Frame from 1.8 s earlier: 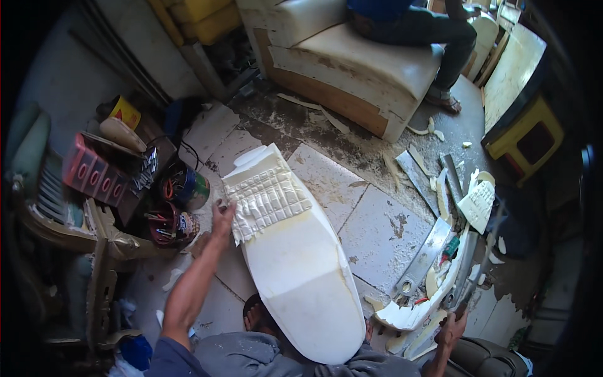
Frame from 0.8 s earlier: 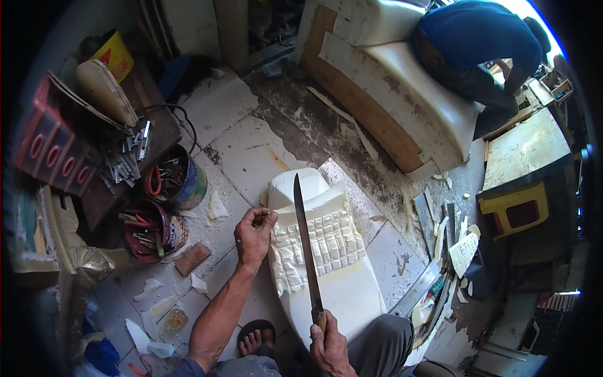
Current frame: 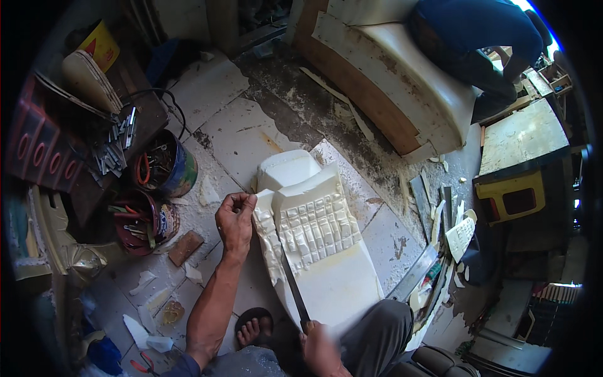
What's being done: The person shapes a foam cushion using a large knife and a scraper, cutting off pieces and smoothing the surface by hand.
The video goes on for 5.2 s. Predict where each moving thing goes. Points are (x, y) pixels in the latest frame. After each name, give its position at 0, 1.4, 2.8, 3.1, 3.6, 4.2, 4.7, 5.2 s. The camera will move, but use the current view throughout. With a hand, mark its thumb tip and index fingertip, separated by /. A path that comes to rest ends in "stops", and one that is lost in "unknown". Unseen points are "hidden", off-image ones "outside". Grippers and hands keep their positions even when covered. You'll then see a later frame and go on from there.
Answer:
large white foam seat cushion: (320, 250) (319, 261) (330, 270) (330, 269) (329, 270) (331, 266) (328, 257) (328, 257)
long knife with wooden handle: (293, 283) (335, 230) (347, 228) (354, 241) (361, 246) (418, 241) (410, 250) (410, 250)
long ridged white foam strip: (268, 238) (200, 248) stops
tapered yellowish foam strip: hidden (324, 197) (324, 197) (324, 197) (337, 200) (365, 210) stops
left hand: (253, 196)/(249, 197) (302, 193)/(290, 176) (303, 187)/(285, 174) (300, 186)/(282, 173) (301, 185)/(284, 172) (309, 265)/(307, 239) (325, 213)/(327, 185) (327, 247)/(333, 221)
right hand: (302, 338)/(310, 321) (363, 297)/(372, 275) (362, 272)/(367, 254) (367, 284)/(374, 267) (379, 296)/(385, 281) (383, 272)/(401, 256) (278, 206)/(296, 180) (276, 222)/(297, 197)

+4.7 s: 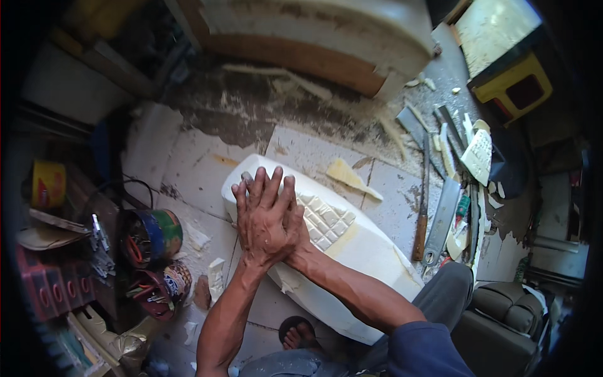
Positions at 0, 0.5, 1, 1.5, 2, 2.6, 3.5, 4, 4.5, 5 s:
large white foam seat cushion: (325, 250) (325, 250) (331, 250) (317, 229) (295, 223) (286, 253) (285, 249) stops
long knife with wooden handle: (423, 198) (423, 198) (423, 198) (423, 198) (423, 191) (392, 220) (363, 225) (365, 234) (354, 236) (345, 246)
left hand: (298, 209)/(287, 178) (319, 241)/(313, 211) (310, 260)/(281, 245) (289, 189)/(259, 175) (352, 243)/(340, 203) (294, 297)/(291, 269) (302, 230)/(279, 211) (302, 238)/(277, 219) (295, 236)/(269, 218) (287, 250)/(258, 240)
right hand: (249, 223)/(252, 189) (261, 234)/(267, 202) (335, 261)/(352, 229) (369, 236)/(378, 215) (408, 228)/(432, 203) (405, 261)/(402, 230) (383, 263)/(376, 247) (389, 266)/(379, 253) (376, 264)/(367, 250) (368, 275)/(359, 258)

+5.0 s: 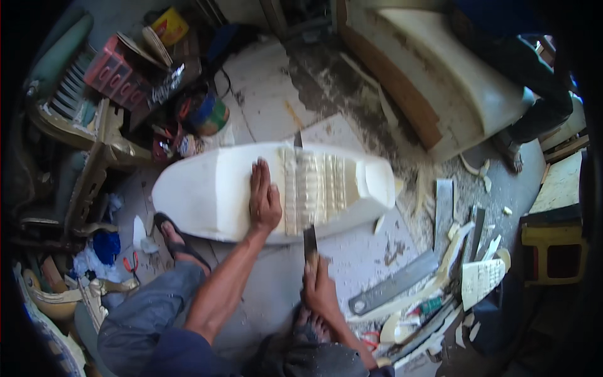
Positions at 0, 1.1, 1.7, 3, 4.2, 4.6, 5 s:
long knife with wooden handle: (308, 221) (298, 212) (325, 203) (321, 239) (301, 229) (350, 227) (369, 224)
rectangular grid-patterned foam slice: (301, 191) (301, 191) (274, 180) (258, 310) stops
small thin white foam shaving: hidden hidden hidden hidden (304, 181) (295, 209) (280, 248)
left hand: (274, 192)/(264, 167) (270, 193)/(260, 170) (267, 180)/(261, 171) (266, 195)/(262, 172) (264, 190)/(258, 167) (287, 214)/(281, 188) (297, 247)/(295, 244)
right hand: (304, 267)/(314, 253) (299, 263)/(307, 250) (306, 264)/(320, 248) (318, 293)/(331, 275) (298, 279)/(312, 263) (327, 289)/(346, 272) (370, 264)/(357, 255)

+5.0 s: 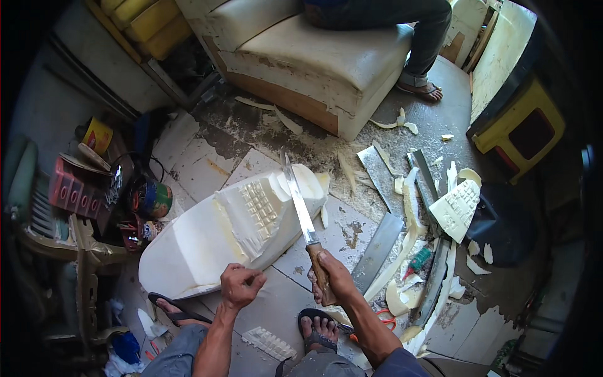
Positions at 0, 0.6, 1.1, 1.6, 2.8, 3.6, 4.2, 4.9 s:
large white foam seat cushion: (234, 231) (228, 234) (231, 236) (238, 249) (262, 211) (256, 210) (255, 194) (262, 198)
long knife with wooden handle: (305, 224) (322, 206) (344, 233) (364, 224) (382, 250) stops
small thin white foam shaving: (251, 281) (285, 306) (285, 306) (285, 306) (285, 306) (285, 306) hidden hidden
left hand: (259, 272)/(257, 270) (284, 195)/(272, 176) (282, 197)/(267, 174) (271, 229)/(260, 210) (321, 252)/(314, 225) (331, 263)/(323, 253) (338, 261)/(324, 241) (323, 267)/(323, 255)
right hand: (322, 254)/(311, 254) (328, 264)/(338, 242) (352, 280)/(360, 264) (354, 242)/(363, 222) (360, 259)/(348, 253) (223, 223)/(211, 182) (252, 219)/(243, 195) (328, 219)/(329, 210)

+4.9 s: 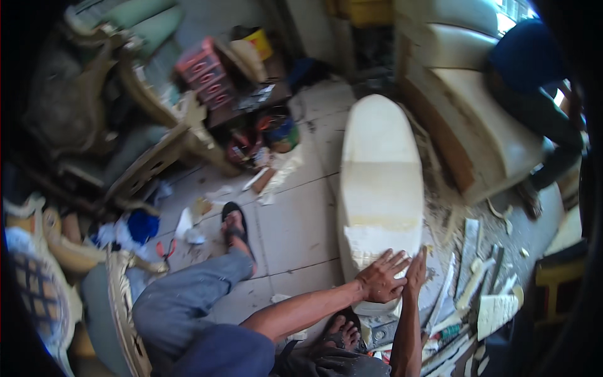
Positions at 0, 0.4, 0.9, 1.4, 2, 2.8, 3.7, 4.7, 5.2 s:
large white foam seat cushion: (380, 200) (364, 208) (367, 208) (367, 213) (367, 213) (367, 213) (380, 198) (384, 189) (383, 204)
long knife with wooden handle: (441, 297) (441, 297) (441, 297) (441, 297) (441, 297) (441, 297) (429, 335) (456, 321) (448, 311)
wide flat metal scraper: (384, 332) (384, 332) (384, 332) (384, 332) (384, 332) (384, 332) (384, 332) (384, 332) (418, 279)
small clear cup of amber glue: (202, 206) (202, 206) (202, 206) (202, 206) (208, 200) hidden hidden hidden (206, 188)
left hand: (398, 286)/(404, 278) (323, 235)/(327, 221) (318, 257)/(326, 240) (270, 218)/(277, 200) (213, 202)/(202, 191) (217, 188)/(204, 176) (358, 259)/(369, 242) (365, 255)/(379, 244) (318, 253)/(325, 235)
right hand: (422, 252)/(423, 246) (379, 284)/(383, 275) (431, 344)/(446, 338) (352, 318)/(371, 307) (397, 355)/(417, 354) (354, 323)/(370, 330) (390, 348)/(403, 346) (412, 329)/(429, 328) (393, 308)/(414, 290)

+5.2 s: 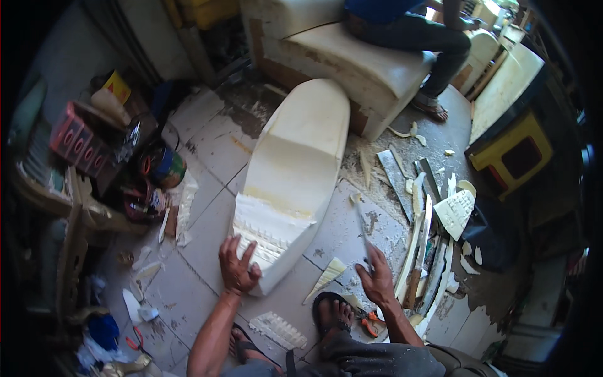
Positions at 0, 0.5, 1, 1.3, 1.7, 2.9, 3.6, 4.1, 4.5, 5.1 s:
large white foam seat cushion: (290, 184) (287, 184) (275, 188) (271, 193) (269, 197) (274, 197) (269, 199) (267, 195) stops
wide flat metal scraper: (364, 231) (259, 216) (274, 252) (274, 258) (245, 225) (310, 229) (288, 191) (327, 225) (321, 220) (322, 219)
left hand: (257, 262)/(252, 242) (236, 253)/(218, 241) (229, 254)/(218, 240) (229, 260)/(221, 245) (228, 257)/(220, 241) stops
right hand: (358, 268)/(367, 242) (312, 259)/(285, 241) (311, 290)/(289, 275) (309, 290)/(285, 276) (300, 271)/(278, 255) (345, 262)/(321, 246) (347, 245)/(324, 228) (359, 255)/(338, 241) (357, 251)/(334, 238) (358, 252)/(334, 237)

